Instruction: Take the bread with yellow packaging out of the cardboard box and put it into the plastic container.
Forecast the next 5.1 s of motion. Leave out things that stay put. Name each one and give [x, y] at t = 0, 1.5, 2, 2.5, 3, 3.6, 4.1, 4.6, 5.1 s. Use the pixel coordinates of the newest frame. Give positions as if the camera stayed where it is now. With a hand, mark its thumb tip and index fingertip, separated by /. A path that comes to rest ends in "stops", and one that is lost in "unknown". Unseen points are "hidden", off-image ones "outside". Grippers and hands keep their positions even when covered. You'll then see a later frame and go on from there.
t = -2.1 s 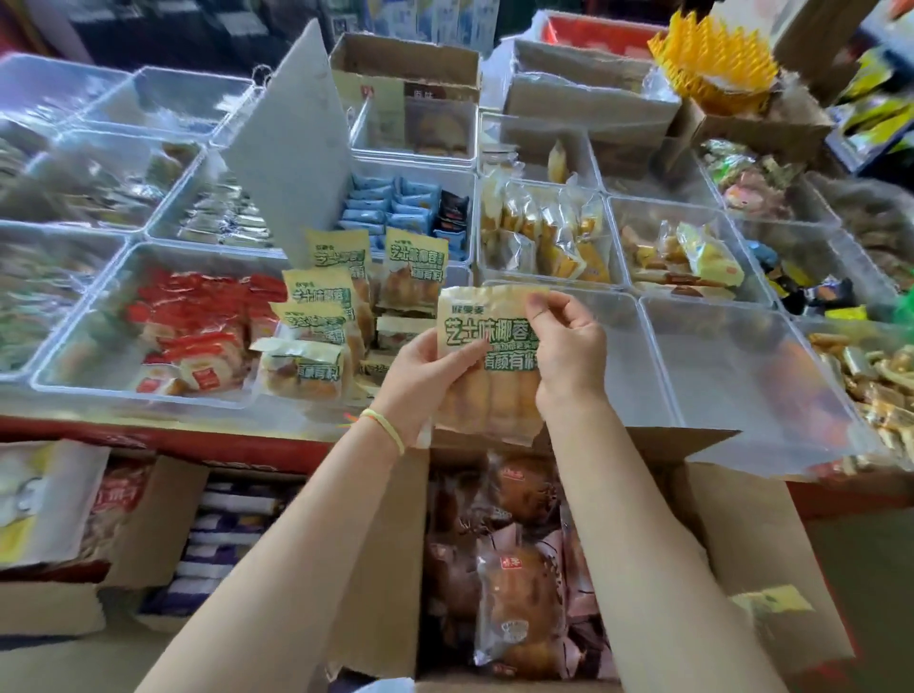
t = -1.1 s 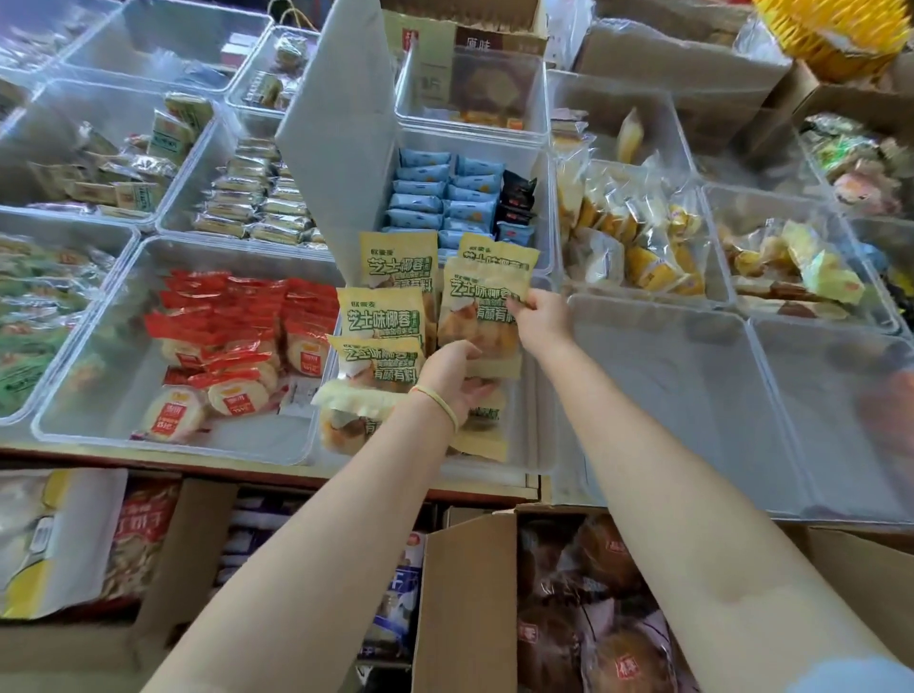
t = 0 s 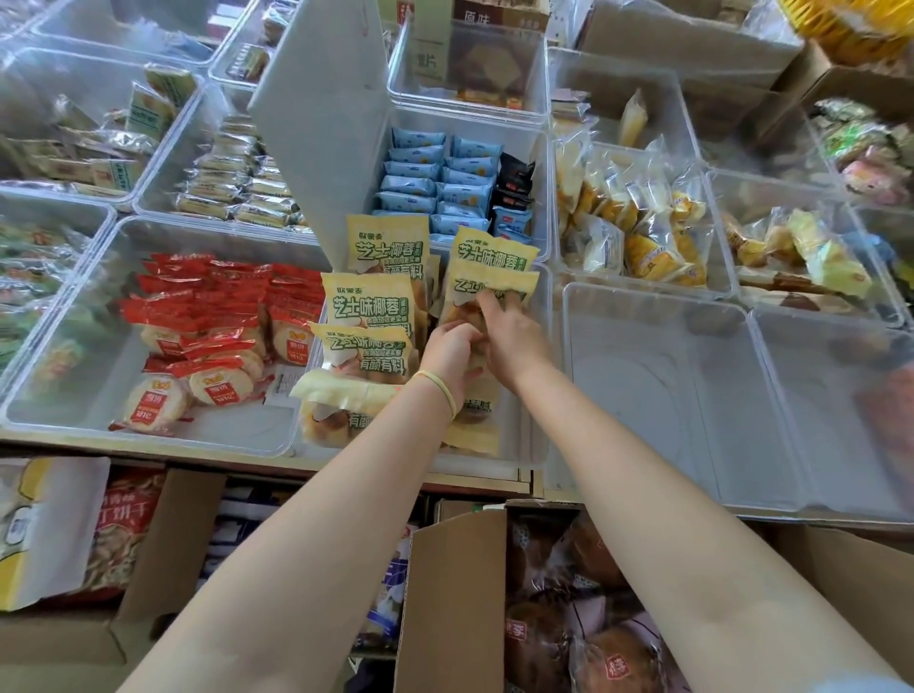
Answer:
yellow packaged bread: [486, 303] [484, 284] stops
yellow packaged bread: hidden outside [854, 687] [649, 543] [489, 332] [479, 343] [472, 357] [468, 342] [468, 342]
yellow packaged bread: hidden hidden outside [722, 627] [519, 498] hidden hidden hidden hidden
left hand: [478, 344]/[488, 332] outside [843, 623]/[853, 643] [640, 490]/[645, 511] [431, 420]/[407, 372] [399, 422]/[416, 369] [428, 451]/[419, 361] [641, 485]/[603, 502] [773, 641]/[765, 602]
right hand: [488, 337]/[480, 301] outside outside [706, 530]/[662, 542] [520, 315]/[520, 334] [501, 327]/[500, 325] [502, 334]/[510, 330] [702, 439]/[689, 493] [767, 654]/[766, 576]

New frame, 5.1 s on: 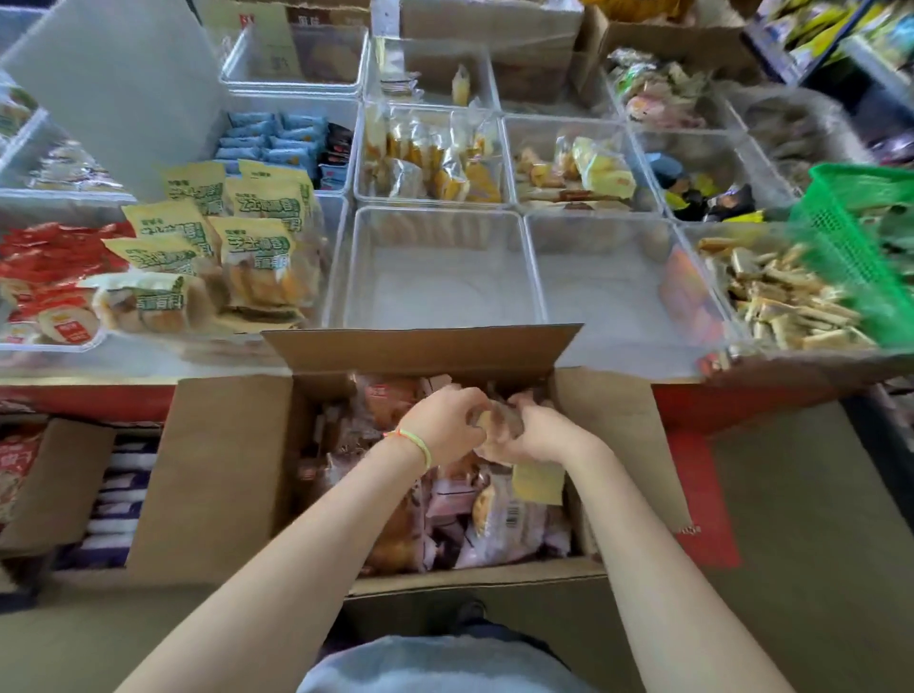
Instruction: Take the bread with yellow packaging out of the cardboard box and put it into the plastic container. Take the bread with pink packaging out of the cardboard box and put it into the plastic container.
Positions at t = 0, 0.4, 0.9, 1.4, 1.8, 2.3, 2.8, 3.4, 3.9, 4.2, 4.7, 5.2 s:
yellow packaged bread: hidden [533, 439] [532, 419] [283, 278] [216, 229] [255, 290] [270, 298] [254, 304] [245, 308] stops
pink packaged bread: [454, 486] [454, 486] [454, 486] [454, 486] [454, 486] [454, 486] [454, 486] [454, 486] [454, 486] [454, 486] [468, 446] [487, 396]
left hand: [478, 428]/[485, 408] [515, 455]/[521, 400] [536, 414]/[528, 385] [251, 236]/[254, 249] [146, 259]/[151, 229] [184, 312]/[192, 267] [180, 316]/[180, 262] [187, 316]/[176, 262] [262, 314]/[256, 344] [406, 391]/[403, 407] [463, 435]/[434, 411] [468, 361]/[461, 355]
right hand: [483, 444]/[510, 402] [509, 462]/[521, 399] [528, 395]/[542, 409] [293, 261]/[303, 261] [226, 207]/[224, 227] [255, 271]/[261, 275] [271, 288]/[288, 279] [255, 289]/[271, 275] [291, 347]/[302, 381] [445, 407]/[453, 407] [477, 451]/[493, 405] [493, 362]/[478, 370]

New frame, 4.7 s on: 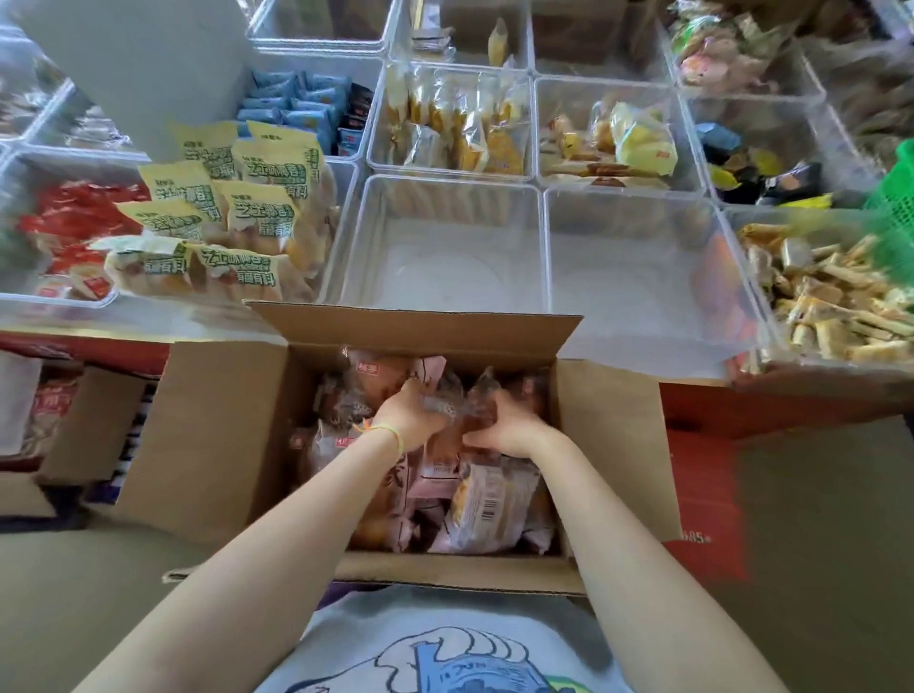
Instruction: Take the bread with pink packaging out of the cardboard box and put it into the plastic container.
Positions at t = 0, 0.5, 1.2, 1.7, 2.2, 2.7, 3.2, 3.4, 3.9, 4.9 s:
pink packaged bread: [454, 429] [466, 382] [442, 160] [412, 220] [419, 222] [422, 223] [417, 216] stops
pink packaged bread: [386, 376] [386, 376] [386, 376] [386, 376] [386, 376] [386, 376] [386, 376] [386, 376] [392, 387] [420, 202]
left hand: [447, 419]/[423, 391] [446, 345]/[443, 337] [349, 226]/[349, 221] [349, 267]/[365, 227] [344, 242]/[345, 220] [344, 245]/[347, 202] [371, 218]/[373, 237] [387, 291]/[388, 318] [363, 343]/[336, 352] [360, 156]/[356, 164]
right hand: [460, 436]/[486, 390] [468, 348]/[462, 354] [437, 184]/[462, 162] [438, 214]/[426, 212] [430, 213]/[447, 213] [429, 221]/[453, 226] [404, 169]/[400, 181] [398, 219]/[398, 253] [406, 326]/[397, 349] [403, 206]/[433, 183]

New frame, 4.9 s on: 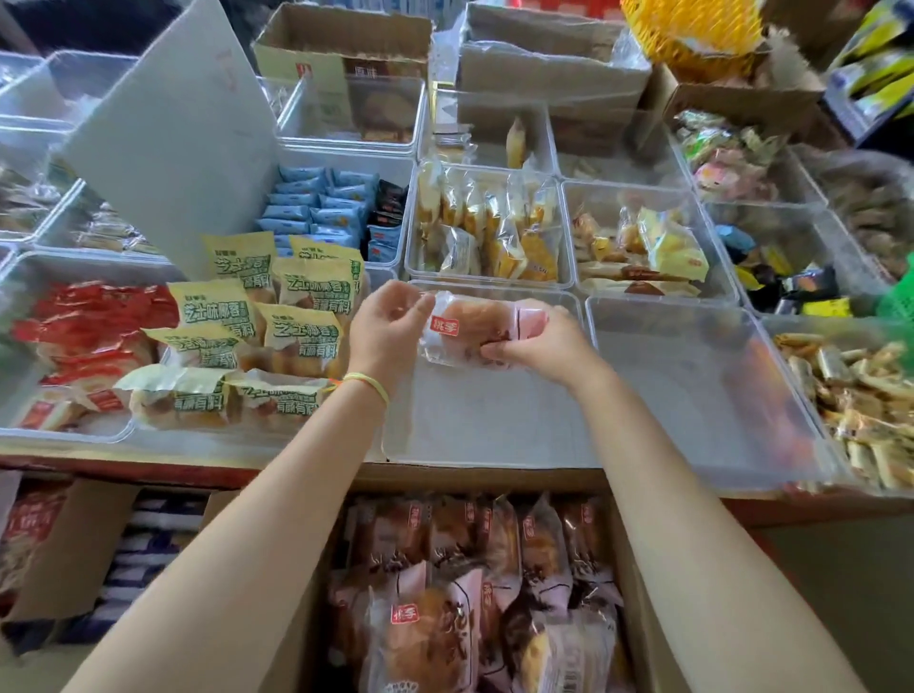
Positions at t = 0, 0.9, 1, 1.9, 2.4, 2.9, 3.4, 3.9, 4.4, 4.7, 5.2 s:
pink packaged bread: [478, 330] [460, 358] stops
pink packaged bread: [423, 636] [423, 636] [423, 636] [423, 636] [426, 642] [483, 472] [461, 349] [457, 388] stops
left hand: [429, 297]/[425, 306] [428, 362]/[425, 354] [429, 360]/[422, 348] [425, 544]/[435, 551] [425, 646]/[428, 591] [417, 442]/[418, 442] [429, 336]/[423, 326] [426, 373]/[421, 383] [436, 381]/[439, 384] [479, 413]/[482, 441] [514, 603]/[524, 609]
right hand: [477, 352]/[497, 316] [491, 352]/[482, 343] [489, 358]/[485, 343] [446, 562]/[447, 550] [448, 639]/[470, 610] [523, 423]/[511, 426] [506, 337]/[499, 333] [487, 382]/[486, 388] [490, 372]/[486, 364] [500, 420]/[500, 452] [530, 673]/[530, 625]

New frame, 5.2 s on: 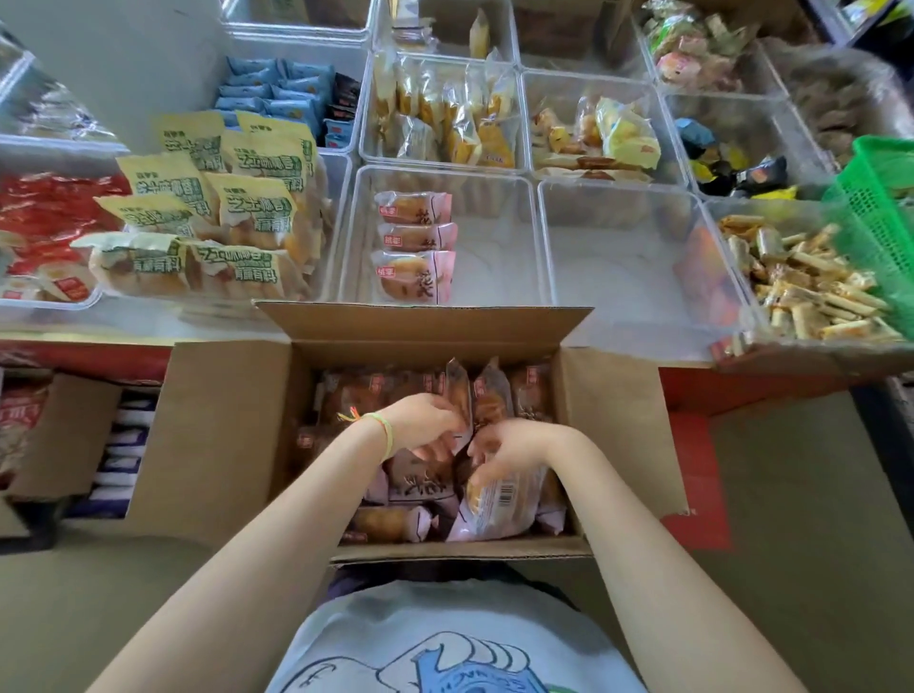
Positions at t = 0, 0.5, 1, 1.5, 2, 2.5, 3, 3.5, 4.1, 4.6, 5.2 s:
pink packaged bread: [500, 497] [488, 405] [513, 262] [475, 194] [409, 295] [409, 307] stops
pink packaged bread: [349, 467] [349, 467] [349, 467] [349, 467] [349, 467] [349, 467] [349, 467] [354, 460] [354, 417] [404, 266] [477, 204]
left hand: [455, 426]/[465, 433] [492, 395]/[502, 428] [496, 230]/[450, 218] [426, 188]/[417, 140] [357, 272]/[368, 267] [359, 282]/[372, 286] [364, 240]/[373, 260] [338, 391]/[343, 400] [317, 362]/[333, 364] [346, 193]/[367, 223] [455, 207]/[440, 191]
right hand: [469, 481]/[475, 456] [525, 342]/[496, 356] [601, 241]/[547, 251] [515, 203]/[501, 175] [437, 272]/[430, 266] [447, 298]/[440, 290] [417, 269]/[393, 281] [371, 407]/[380, 400] [376, 374]/[372, 382] [478, 186]/[464, 201] [527, 158]/[518, 170]

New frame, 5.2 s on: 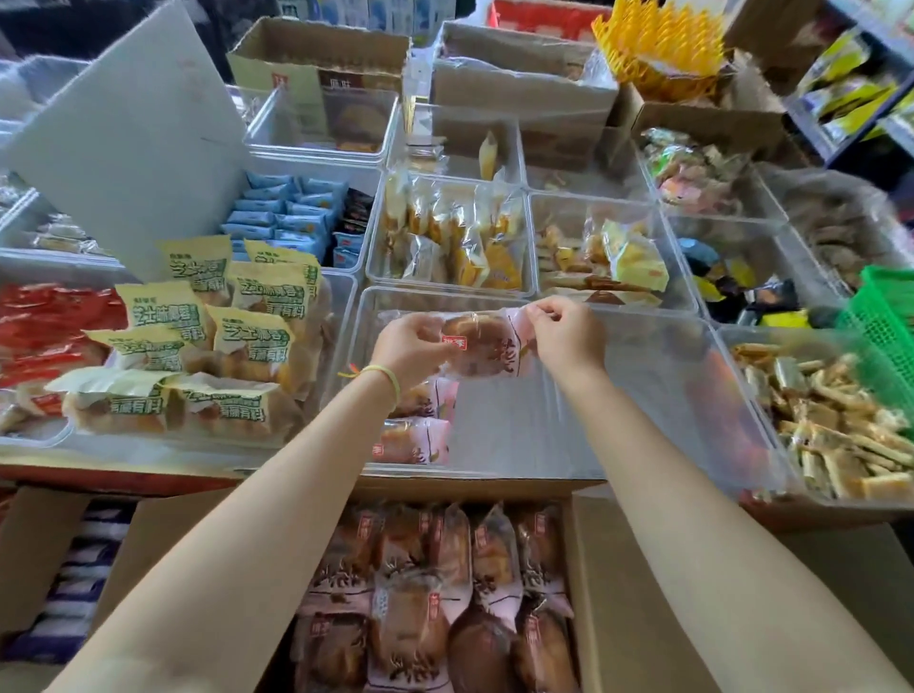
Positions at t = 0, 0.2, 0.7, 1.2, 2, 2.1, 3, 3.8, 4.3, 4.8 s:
pink packaged bread: [483, 343] [501, 337] [493, 316] [477, 329] [477, 340] stops
pink packaged bread: [408, 629] [408, 629] [408, 629] [408, 629] [408, 629] [408, 629] [413, 638] [430, 507] [511, 361] [481, 367]
left hand: [459, 351]/[445, 331] [460, 336]/[449, 317] [452, 374]/[441, 349] [462, 380]/[448, 374] [447, 346]/[446, 363] [446, 357]/[446, 388] [409, 624]/[397, 597] [427, 476]/[421, 465] [427, 379]/[426, 396] [431, 401]/[423, 402]
right hand: [536, 308]/[526, 317] [543, 298]/[535, 305] [533, 281]/[533, 288] [512, 324]/[510, 304] [487, 342]/[473, 353] [482, 369]/[471, 391] [435, 614]/[458, 546] [408, 549]/[419, 481] [494, 368]/[525, 345] [496, 363]/[485, 347]

